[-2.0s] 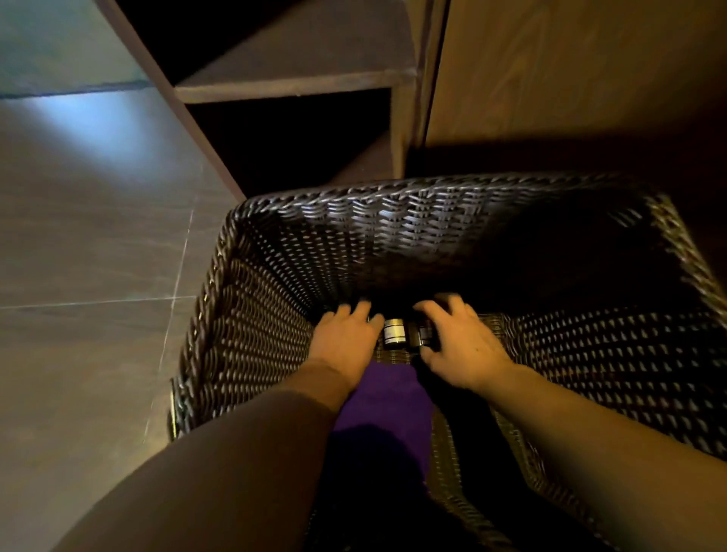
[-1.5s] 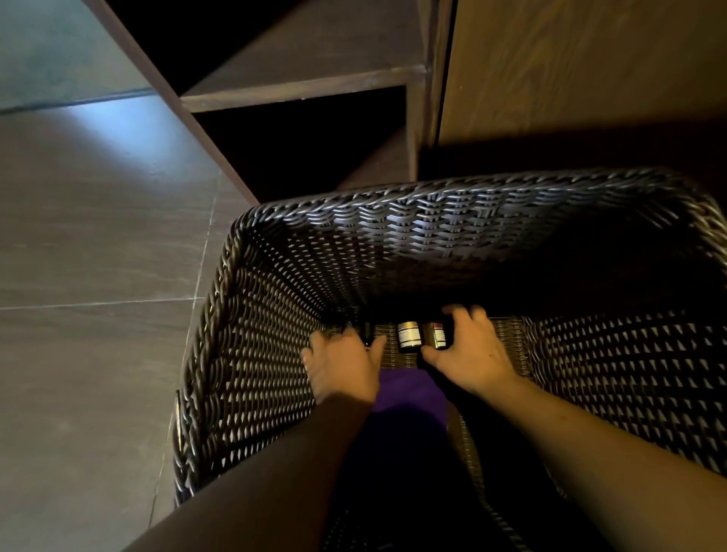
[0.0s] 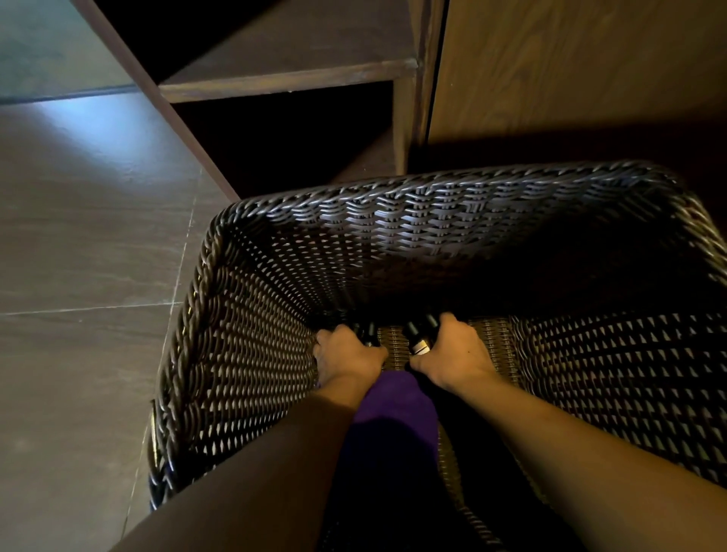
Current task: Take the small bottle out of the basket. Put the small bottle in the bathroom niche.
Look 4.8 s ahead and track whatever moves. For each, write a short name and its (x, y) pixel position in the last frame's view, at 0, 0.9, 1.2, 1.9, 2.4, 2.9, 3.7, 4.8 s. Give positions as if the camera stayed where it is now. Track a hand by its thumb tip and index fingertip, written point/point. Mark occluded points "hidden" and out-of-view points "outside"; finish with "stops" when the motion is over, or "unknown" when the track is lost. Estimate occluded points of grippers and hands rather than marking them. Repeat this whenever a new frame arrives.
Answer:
small dark bottle with yellow-striped label: (357, 333) (364, 332) (376, 343) hidden hidden hidden hidden hidden
small dark bottle with white label: (371, 335) (387, 338) (411, 356) hidden hidden hidden hidden hidden
small dark bottle with white label: (417, 339) (422, 348) (452, 364) hidden hidden hidden hidden hidden
small dark bottle with red-striped label: (432, 330) (441, 340) (480, 354) hidden hidden hidden hidden hidden
left hand: (382, 346)/(349, 334) (398, 345)/(390, 330) (420, 359)/(413, 338) unknown
right hand: (410, 360)/(435, 328) (417, 369)/(426, 337) (450, 399)/(453, 373) unknown

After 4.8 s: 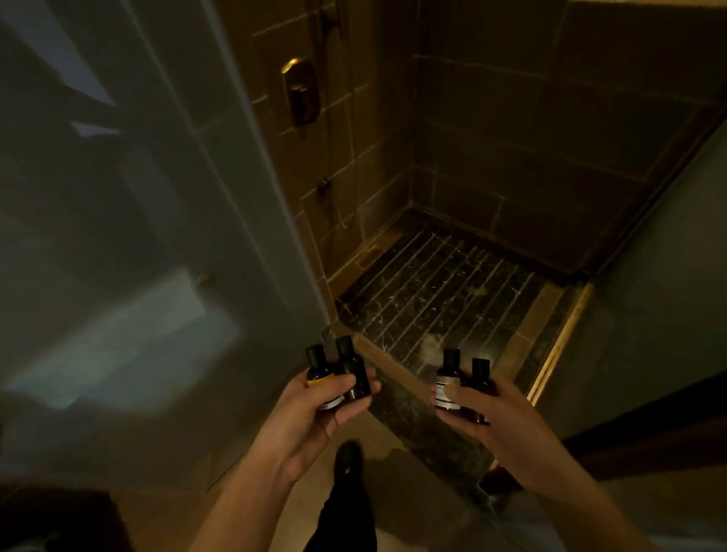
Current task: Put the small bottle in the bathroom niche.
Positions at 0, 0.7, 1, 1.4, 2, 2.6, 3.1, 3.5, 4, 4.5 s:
small dark bottle with yellow-striped label: (321, 378) (411, 170) (475, 131) (533, 95) (599, 55) (619, 5) outside outside outside outside
small dark bottle with white label: (352, 369) (433, 183) (492, 143) (547, 108) (611, 67) (629, 12) outside outside outside outside
small dark bottle with white label: (449, 381) (475, 186) (531, 138) (597, 86) (664, 28) outside outside outside outside outside
small dark bottle with red-striped label: (480, 388) (497, 202) (548, 152) (613, 99) (677, 40) outside outside outside outside outside
left hand: (354, 385)/(361, 364) (428, 173)/(437, 172) (494, 129)/(498, 133) (554, 92)/(555, 99) (618, 50)/(620, 53) outside/(635, 3) outside outside outside outside
right hand: (447, 394)/(444, 371) (475, 206)/(481, 206) (527, 157)/(531, 158) (592, 107)/(586, 110) (654, 42)/(656, 55) outside/(667, 0) outside outside outside outside

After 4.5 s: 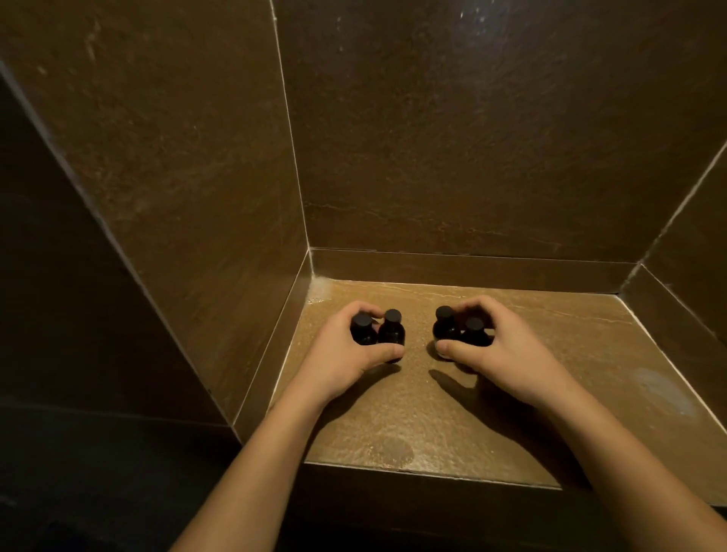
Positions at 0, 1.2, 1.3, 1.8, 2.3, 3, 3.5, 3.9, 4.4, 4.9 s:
small dark bottle with yellow-striped label: (363, 333) (350, 339) stops
small dark bottle with white label: (392, 333) (406, 344) stops
small dark bottle with white label: (445, 331) (445, 339) (445, 339) (445, 339) (520, 359) (504, 347) stops
small dark bottle with red-striped label: (474, 339) (475, 359) (475, 359) (515, 349) (555, 364) (570, 347) (574, 355) (569, 356) (568, 351) (562, 341)
left hand: (406, 351)/(388, 314) (370, 354)/(355, 315) (372, 360)/(351, 309) (497, 391)/(478, 327) (548, 380)/(542, 349) (521, 362)/(495, 319) (520, 362)/(501, 310) (513, 364)/(499, 312) (513, 365)/(497, 308) (538, 360)/(498, 310)
right hand: (436, 346)/(445, 310) (402, 339)/(386, 304) (414, 334)/(408, 285) (497, 370)/(497, 340) (548, 382)/(529, 351) (557, 368)/(553, 326) (555, 384)/(562, 332) (556, 387)/(563, 318) (560, 379)/(566, 316) (542, 351)/(557, 328)

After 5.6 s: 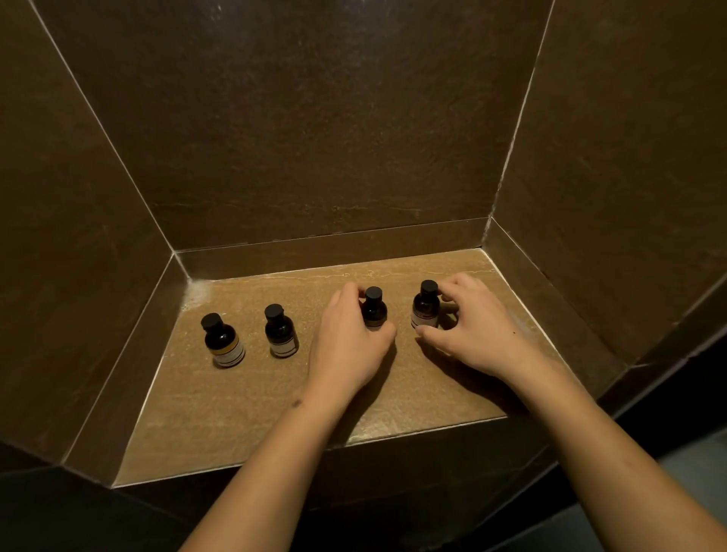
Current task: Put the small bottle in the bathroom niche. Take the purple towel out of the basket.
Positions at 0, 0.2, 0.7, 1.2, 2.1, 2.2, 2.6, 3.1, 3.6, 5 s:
left hand: (395, 318)/(373, 288) (391, 315)/(359, 278) (463, 498)/(472, 494) outside unknown
right hand: (415, 327)/(422, 283) (424, 326)/(438, 265) (496, 473)/(501, 439) outside unknown

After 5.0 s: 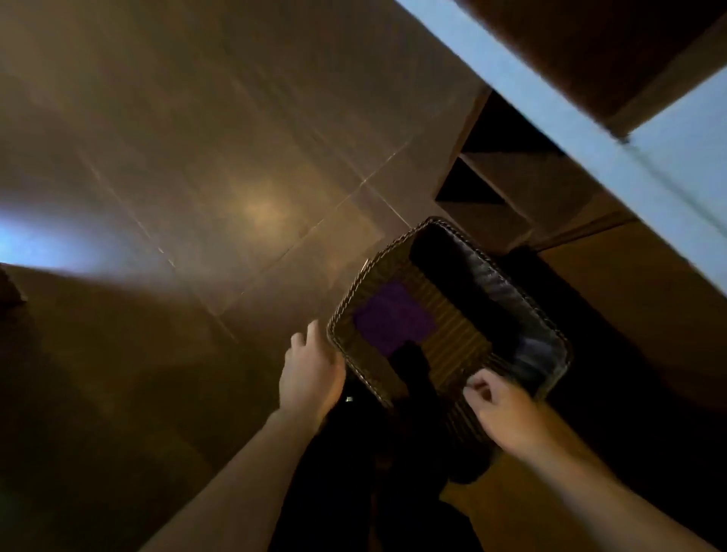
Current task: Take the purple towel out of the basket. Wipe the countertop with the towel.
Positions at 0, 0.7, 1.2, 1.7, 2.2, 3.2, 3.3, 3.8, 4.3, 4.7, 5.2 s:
purple towel: (393, 320) (393, 320) (397, 321) (440, 373) outside hidden hidden hidden hidden hidden hidden
left hand: (336, 349)/(322, 325) (369, 333)/(361, 290) (368, 333)/(357, 297) (402, 370)/(387, 324) outside outside outside unknown
right hand: (464, 388)/(465, 392) (371, 333)/(380, 299) (384, 335)/(392, 318) (446, 367)/(462, 365) unknown

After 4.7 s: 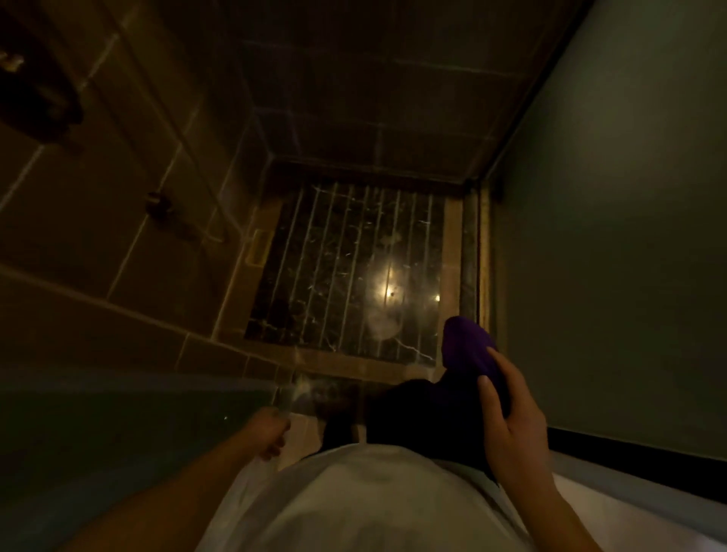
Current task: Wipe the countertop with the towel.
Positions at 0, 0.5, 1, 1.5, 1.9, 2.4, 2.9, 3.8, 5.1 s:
purple towel: (468, 376) (525, 111) outside outside outside outside outside outside outside
left hand: (286, 419)/(286, 429) (344, 266)/(346, 273) (425, 73)/(422, 74) outside outside outside outside outside outside
right hand: (480, 379)/(485, 348) (498, 187)/(501, 174) (540, 48)/(546, 31) outside outside outside outside outside outside

